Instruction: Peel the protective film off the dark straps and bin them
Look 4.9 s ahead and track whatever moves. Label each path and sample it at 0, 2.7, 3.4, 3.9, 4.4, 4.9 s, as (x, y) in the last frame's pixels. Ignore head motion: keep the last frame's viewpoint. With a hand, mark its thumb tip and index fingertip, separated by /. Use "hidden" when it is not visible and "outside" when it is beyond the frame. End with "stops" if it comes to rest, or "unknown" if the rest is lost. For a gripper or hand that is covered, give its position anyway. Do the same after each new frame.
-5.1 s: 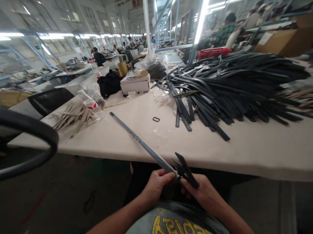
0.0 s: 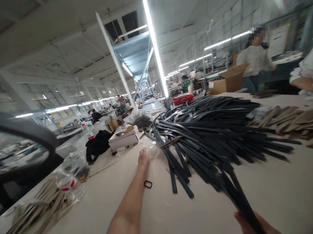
clear plastic film strip: (150, 151) outside outside outside outside outside
left hand: (151, 154)/(148, 150) (120, 222)/(122, 216) outside outside outside outside

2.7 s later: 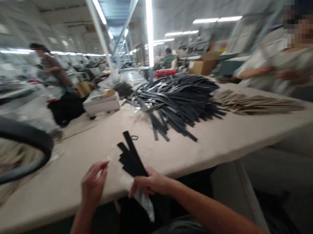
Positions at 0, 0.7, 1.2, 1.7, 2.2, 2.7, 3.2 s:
bunch of dark straps: (137, 166) (130, 170) (128, 174) (132, 171) (128, 177) (134, 168) (153, 175)
clear plastic film strip: (134, 192) (113, 178) (116, 179) (117, 179) (118, 183) (115, 177) (100, 172)
left hand: (113, 160)/(113, 158) (133, 198)/(135, 204) (140, 199)/(145, 204) (138, 197)/(137, 186) (139, 198)/(143, 205) (139, 198)/(142, 202) (113, 179)/(116, 180)
right hand: (130, 183)/(131, 198) (123, 185)/(120, 188) (124, 187)/(122, 188) (131, 186)/(128, 186) (129, 187)/(126, 189) (130, 180)/(131, 185) (142, 190)/(151, 195)

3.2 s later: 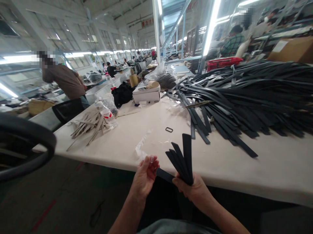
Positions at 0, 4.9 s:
bunch of dark straps: (185, 170) (195, 190)
clear plastic film strip: (141, 147) (151, 151)
left hand: (150, 156)/(150, 158) (180, 184)/(185, 189)
right hand: (172, 177)/(179, 186) (188, 194)/(189, 208)

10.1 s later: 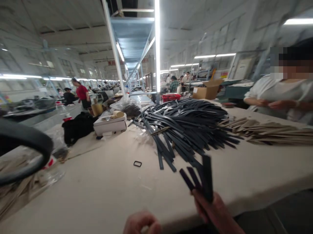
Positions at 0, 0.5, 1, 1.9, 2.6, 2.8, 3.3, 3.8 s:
bunch of dark straps: (204, 187) (205, 177) (206, 178) (148, 196) (158, 214) (161, 210) (183, 199) outside
clear plastic film strip: hidden (142, 140) (143, 137) hidden (155, 193) (157, 185) (72, 142) (100, 180)
right hand: (192, 189)/(195, 208) (195, 180)/(200, 195) (196, 180)/(200, 196) (139, 208)/(135, 215) (154, 222)/(163, 233) (157, 222)/(165, 232) (175, 206)/(172, 218) outside

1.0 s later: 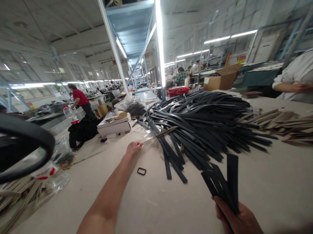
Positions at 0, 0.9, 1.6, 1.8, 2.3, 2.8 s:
bunch of dark straps: (227, 194) (153, 218) outside outside (198, 222) outside
clear plastic film strip: (148, 138) hidden (161, 213) (163, 202) (66, 153) (99, 193)
left hand: (142, 143)/(141, 145) outside outside outside outside outside
right hand: (214, 196)/(220, 217) outside outside outside outside outside

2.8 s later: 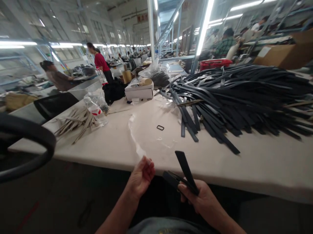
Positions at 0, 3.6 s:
bunch of dark straps: (187, 182) (189, 194)
clear plastic film strip: (133, 130) (140, 149)
left hand: (146, 159)/(147, 160) (170, 180)/(174, 180)
right hand: (179, 184)/(184, 199) (183, 199)/(188, 215)

